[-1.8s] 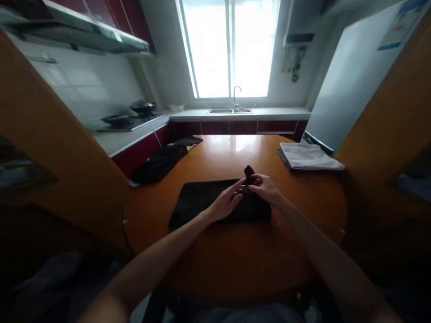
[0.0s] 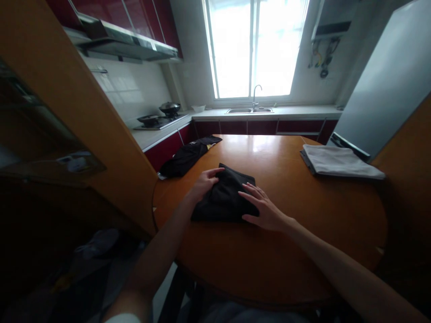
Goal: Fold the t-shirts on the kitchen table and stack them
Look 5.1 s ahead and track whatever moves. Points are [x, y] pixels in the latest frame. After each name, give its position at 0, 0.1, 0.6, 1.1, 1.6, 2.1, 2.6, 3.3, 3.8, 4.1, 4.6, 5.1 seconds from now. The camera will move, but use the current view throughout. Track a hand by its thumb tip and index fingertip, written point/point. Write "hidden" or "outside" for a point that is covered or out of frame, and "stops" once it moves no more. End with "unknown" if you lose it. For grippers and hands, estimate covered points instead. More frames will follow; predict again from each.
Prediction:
left hand: [220, 181]/[225, 169] [214, 185]/[219, 174] [208, 191]/[208, 184] [204, 193]/[207, 185] [211, 182]/[214, 174] [219, 192]/[217, 182] [219, 192]/[216, 181] unknown
right hand: [245, 216]/[239, 193] [245, 221]/[235, 199] [251, 222]/[232, 208] [252, 222]/[232, 208] [251, 222]/[232, 209] [251, 223]/[232, 202] [248, 218]/[239, 203] [243, 179]/[244, 173] [235, 213]/[230, 198] [248, 196]/[243, 189] [245, 197]/[242, 195] [247, 195]/[244, 189]

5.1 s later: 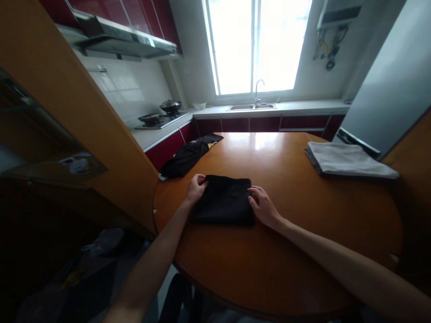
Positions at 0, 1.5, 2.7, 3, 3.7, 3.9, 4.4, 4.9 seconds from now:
plain black t-shirt: [224, 199] [374, 146] [344, 155] [341, 150] [351, 150] [350, 149] stops
left hand: [208, 181]/[206, 177] [344, 137]/[338, 131] [324, 144]/[315, 137] [331, 146]/[332, 141] [338, 145]/[338, 140] [338, 144]/[336, 140] [334, 148]/[334, 143] [323, 148]/[324, 138]
right hand: [250, 197]/[247, 191] [419, 133]/[424, 135] [357, 145]/[362, 143] [351, 144]/[346, 144] [336, 165]/[333, 164] [335, 162]/[335, 162] [346, 161]/[342, 159] [338, 165]/[332, 165]

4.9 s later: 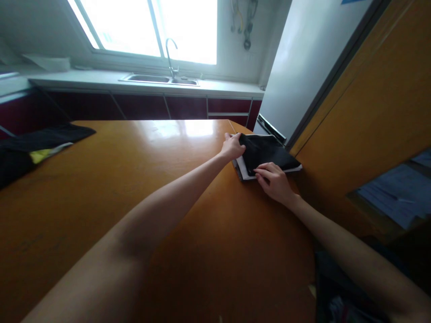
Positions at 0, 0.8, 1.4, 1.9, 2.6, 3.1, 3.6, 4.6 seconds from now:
black t-shirt with LIFE print: [32, 148] [32, 148] [32, 148] [32, 148] [32, 148] [32, 148] outside outside
left hand: [245, 148]/[244, 135] [260, 150]/[254, 140] [164, 165]/[158, 155] [140, 217]/[142, 199] [139, 221]/[142, 205] outside outside outside
right hand: [260, 174]/[254, 172] [269, 137]/[273, 132] [215, 164]/[212, 156] [166, 202]/[179, 186] [179, 202]/[185, 189] stops

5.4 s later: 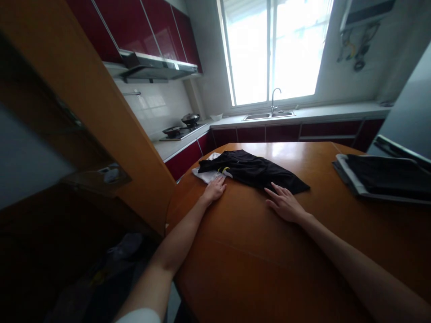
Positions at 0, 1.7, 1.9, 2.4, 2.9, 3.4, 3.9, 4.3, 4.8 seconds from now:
black t-shirt with LIFE print: [253, 170] [273, 164] [271, 163] [275, 162] [271, 164] [267, 171] [274, 183] [271, 192] [263, 193]
left hand: [225, 185]/[225, 178] [215, 190]/[212, 183] [211, 179]/[213, 176] [218, 168]/[218, 165] [226, 177]/[230, 169] [228, 183]/[232, 178] [243, 191]/[246, 186] [245, 195]/[245, 190] [222, 178]/[222, 179]
right hand: [268, 199]/[266, 188] [280, 170]/[283, 166] [276, 162]/[278, 158] [234, 189]/[233, 181] [245, 184]/[242, 175] [258, 207]/[248, 200] [292, 196]/[290, 193] [274, 209]/[271, 209] [285, 198]/[287, 203]

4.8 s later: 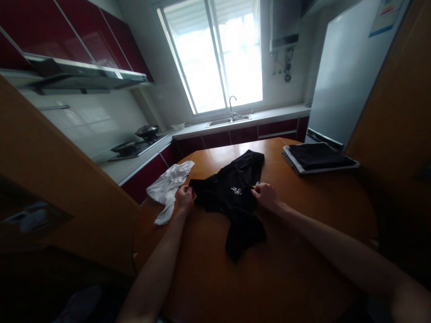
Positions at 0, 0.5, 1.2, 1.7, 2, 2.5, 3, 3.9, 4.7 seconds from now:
black t-shirt with LIFE print: [236, 192] [242, 186] [244, 184] [248, 183] [247, 184] [247, 183] [245, 187] [240, 209] [242, 212]
left hand: [193, 187]/[194, 188] [222, 202]/[224, 197] [226, 214]/[228, 206] [226, 208]/[228, 209] [221, 205]/[221, 201] [213, 214]/[217, 212] [213, 219]/[220, 213] [186, 213]/[192, 208] [213, 195]/[216, 193]
right hand: [252, 191]/[254, 195] [275, 176]/[270, 175] [276, 184]/[276, 183] [298, 170]/[296, 168] [294, 164]/[290, 163] [259, 209]/[257, 208] [276, 202]/[273, 203] [269, 191]/[265, 189] [254, 182]/[253, 181]

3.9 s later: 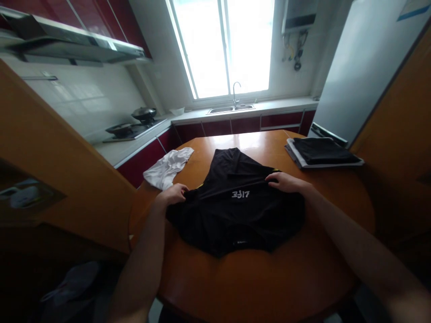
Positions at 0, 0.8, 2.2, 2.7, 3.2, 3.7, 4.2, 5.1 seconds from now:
black t-shirt with LIFE print: [238, 199] [240, 202] [242, 197] [244, 195] [244, 193] [242, 189] [241, 185] [243, 196]
left hand: [183, 200]/[189, 195] [212, 184]/[215, 182] [213, 146]/[211, 142] [212, 148]/[211, 142] [226, 149]/[223, 146] [236, 152]/[236, 147] [230, 226]/[235, 218] [254, 194]/[259, 192]
right hand: [269, 183]/[265, 181] [255, 173]/[253, 172] [266, 140]/[269, 137] [263, 139]/[267, 136] [251, 145]/[257, 141] [250, 142]/[250, 138] [269, 218]/[265, 214] [304, 188]/[297, 181]

